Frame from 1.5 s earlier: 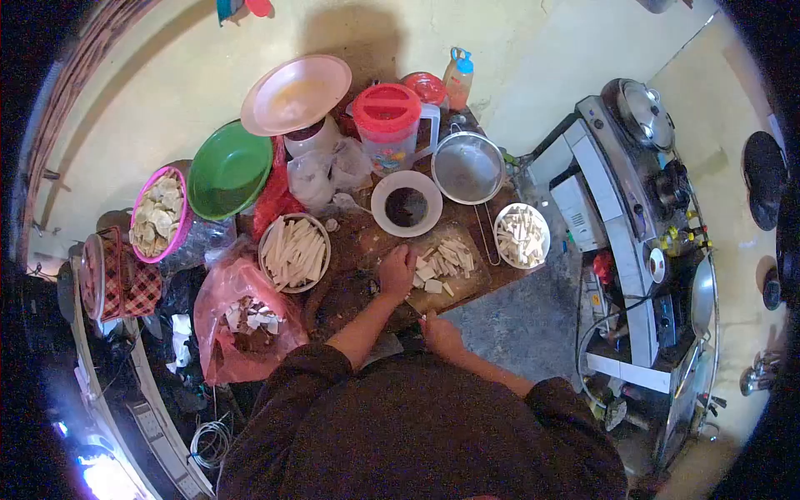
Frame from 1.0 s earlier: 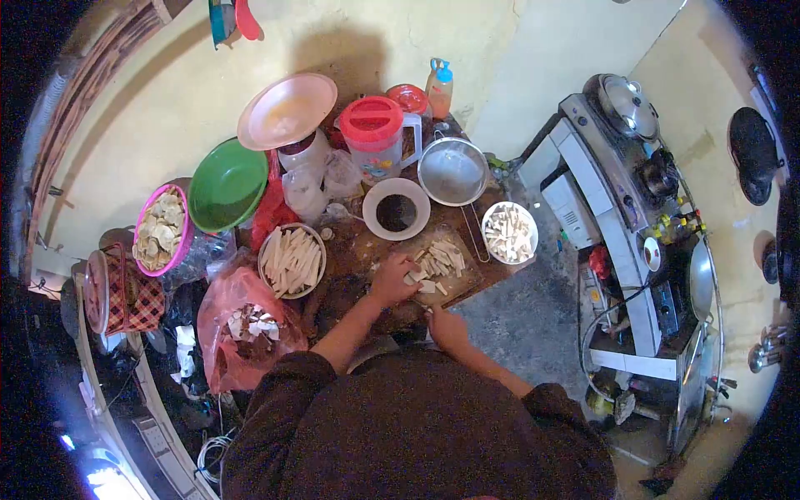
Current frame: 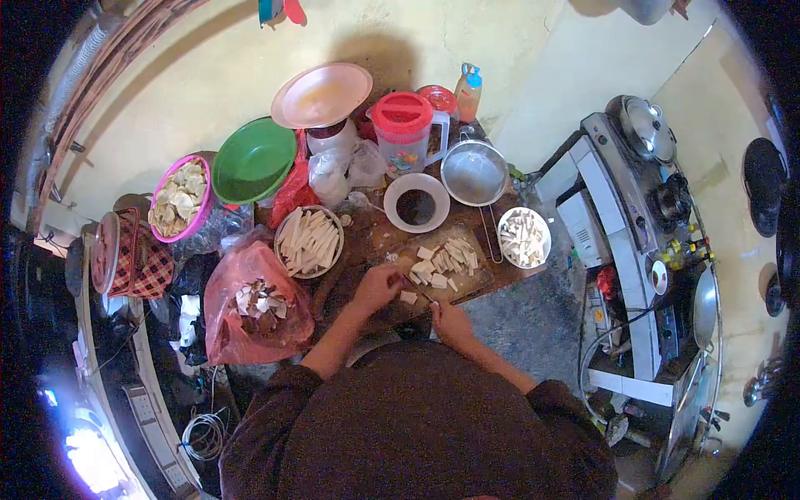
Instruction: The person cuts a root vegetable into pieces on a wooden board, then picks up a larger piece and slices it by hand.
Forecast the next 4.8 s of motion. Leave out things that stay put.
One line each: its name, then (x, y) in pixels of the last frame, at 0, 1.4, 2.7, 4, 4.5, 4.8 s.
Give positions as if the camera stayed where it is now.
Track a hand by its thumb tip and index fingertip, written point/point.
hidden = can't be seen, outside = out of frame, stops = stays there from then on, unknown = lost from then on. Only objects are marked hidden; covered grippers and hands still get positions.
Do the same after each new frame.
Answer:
left hand: (404, 285)/(400, 278) (407, 257)/(403, 249) (422, 253)/(421, 246) (419, 264)/(414, 252) stops

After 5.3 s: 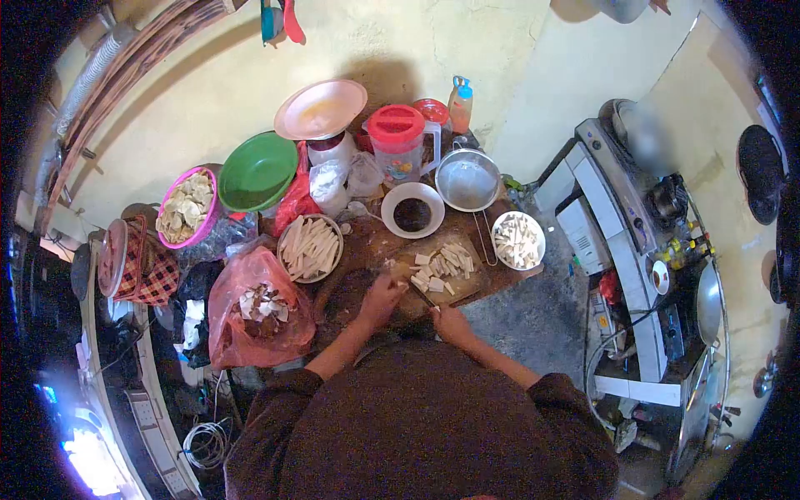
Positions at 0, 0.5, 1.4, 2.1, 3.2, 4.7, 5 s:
left hand: (402, 290)/(402, 283) (396, 305)/(401, 299) (404, 282)/(403, 278) (418, 255)/(410, 259) (419, 266)/(409, 267) (418, 263)/(409, 264) (394, 276)/(387, 274)

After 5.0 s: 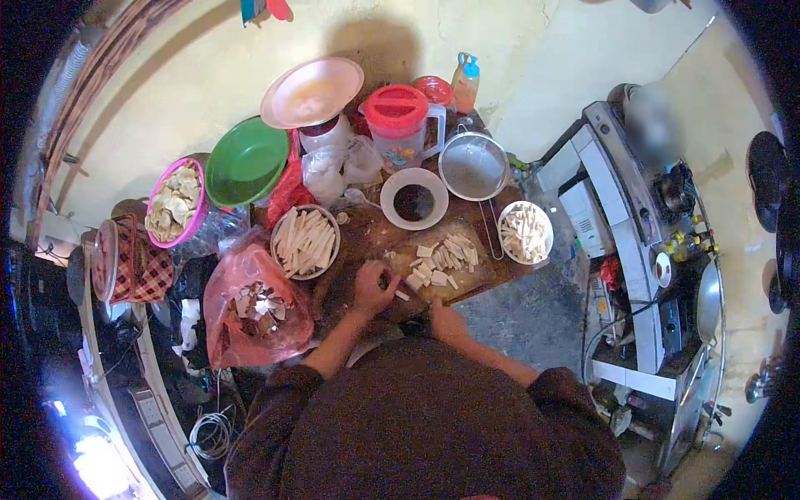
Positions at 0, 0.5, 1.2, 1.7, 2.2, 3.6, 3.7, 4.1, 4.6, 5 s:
kitchen knife: (421, 297) (453, 285) (430, 300) (419, 299) (419, 304) (410, 306) (412, 302) (445, 279) (455, 283) (424, 302)
left hand: (396, 273)/(387, 271) (417, 274)/(416, 267) (399, 283)/(403, 271) (395, 301)/(404, 295) (395, 303)/(402, 296) (395, 302)/(400, 297) (395, 301)/(399, 296) (417, 283)/(414, 274) (432, 262)/(426, 256) (388, 260)/(385, 256)
right hand: (434, 312)/(440, 302) (454, 298)/(459, 300) (439, 314)/(447, 315) (430, 315)/(442, 317) (426, 316)/(436, 313) (415, 311)/(425, 307) (417, 310)/(427, 305) (449, 299)/(457, 300) (460, 298)/(466, 301) (432, 315)/(442, 312)

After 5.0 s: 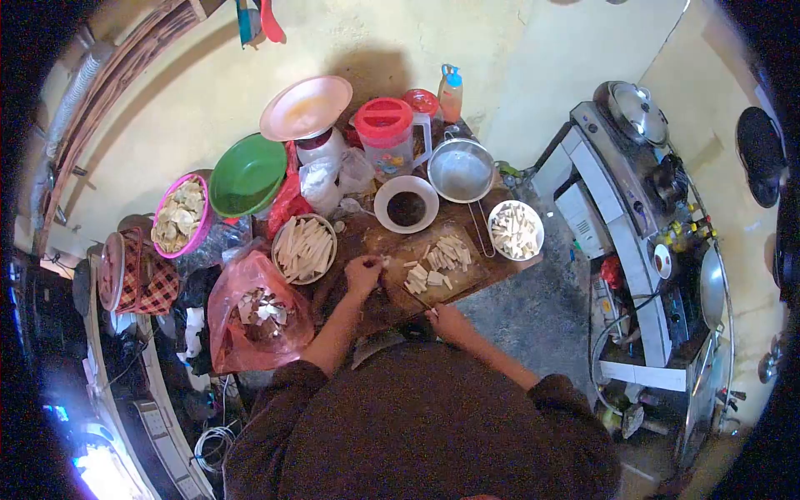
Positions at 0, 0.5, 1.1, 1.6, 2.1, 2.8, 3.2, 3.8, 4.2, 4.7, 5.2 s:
kitchen knife: (420, 301) (425, 296) (416, 300) (416, 303) (461, 295) (416, 302) (415, 291) (410, 298) (410, 302) (405, 303) (403, 299)
small white cassava slice: (384, 261) (408, 297) (408, 298) (410, 294) hidden hidden hidden hidden hidden hidden hidden
small white cassava slice: hidden hidden hidden hidden hidden (385, 274) (402, 293) (401, 294) (403, 292) hidden hidden
left hand: (383, 261)/(380, 258) (407, 303)/(401, 302) (408, 303)/(402, 301) (410, 301)/(402, 298) (436, 286)/(431, 275) (385, 272)/(381, 268) (400, 294)/(395, 286) (398, 303)/(398, 296) stops
right hand: (428, 314)/(438, 311) (429, 308)/(437, 308) (423, 313)/(434, 312) (424, 312)/(432, 310) (459, 297)/(468, 296) (430, 316)/(437, 315) (428, 309)/(437, 309) (421, 313)/(427, 309) (421, 311)/(427, 304) (413, 309)/(422, 306) (411, 311)/(418, 303)

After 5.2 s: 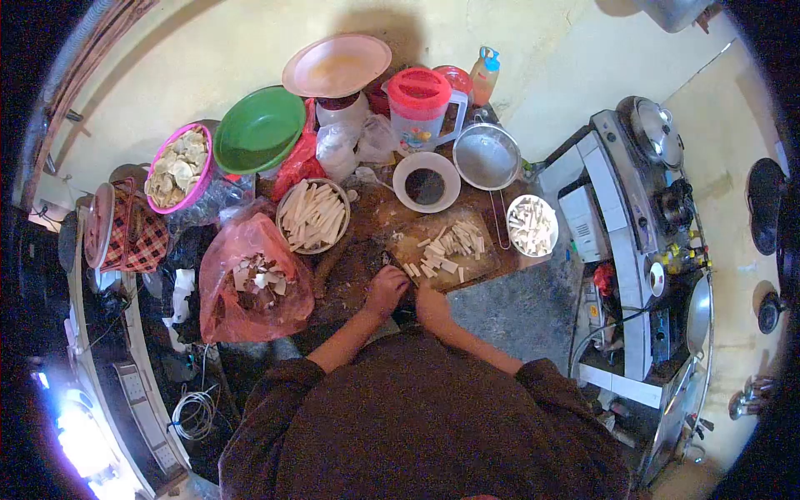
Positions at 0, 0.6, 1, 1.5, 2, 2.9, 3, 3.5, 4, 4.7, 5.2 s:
kitchen knife: (411, 280) (484, 275) (479, 268) (426, 280) (424, 270) (433, 275) (441, 270) (438, 271) (452, 260) (437, 264) (431, 264)
long unpeeled brown cassava root: (325, 266) (325, 266) (325, 266) (325, 266) (325, 266) (325, 266) (325, 266) (332, 266) (341, 265) (377, 286) (382, 283)
small white cassava slice: hidden hidden (448, 251) (398, 263) (415, 270) (414, 271) hidden hidden hidden hidden hidden
left hand: (407, 284)/(405, 280) (453, 272)/(456, 262) (453, 257)/(452, 251) (394, 261)/(389, 253) (409, 274)/(407, 267) (411, 274)/(411, 269) (417, 267)/(417, 263) (340, 272)/(333, 261) (337, 275)/(332, 267) (394, 291)/(395, 273) (391, 285)/(393, 273)
right hand: (419, 294)/(426, 286) (478, 284)/(485, 288) (467, 281)/(480, 276) (432, 290)/(442, 289) (433, 291)/(442, 293) (440, 291)/(447, 290) (441, 283)/(449, 285) (445, 290)/(453, 286) (457, 277)/(465, 277) (449, 287)/(457, 290) (439, 287)/(447, 290)

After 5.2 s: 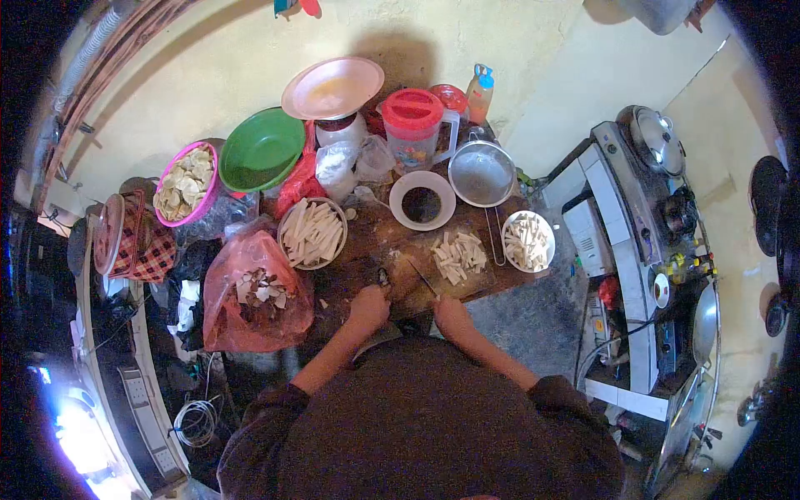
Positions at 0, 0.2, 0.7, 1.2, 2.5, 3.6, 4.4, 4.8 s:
long unpeeled brown cassava root: (379, 299) (376, 298) (367, 277) (367, 291) (383, 294) (348, 286) (312, 279) hidden
short unpeeled cassava chunk: hidden hidden hidden hidden hidden (417, 281) (370, 236) (388, 271)
left hand: (387, 301)/(388, 289) (385, 302)/(388, 291) (386, 285)/(371, 270) (357, 299)/(342, 285) (397, 297)/(397, 276) (354, 286)/(345, 272) (309, 270)/(302, 252) (381, 280)/(384, 261)
right hand: (433, 303)/(441, 306) (426, 300)/(434, 303) (437, 297)/(444, 297) (433, 300)/(441, 301) (428, 309)/(436, 312) (425, 283)/(434, 275) (365, 241)/(377, 230) (423, 290)/(429, 287)

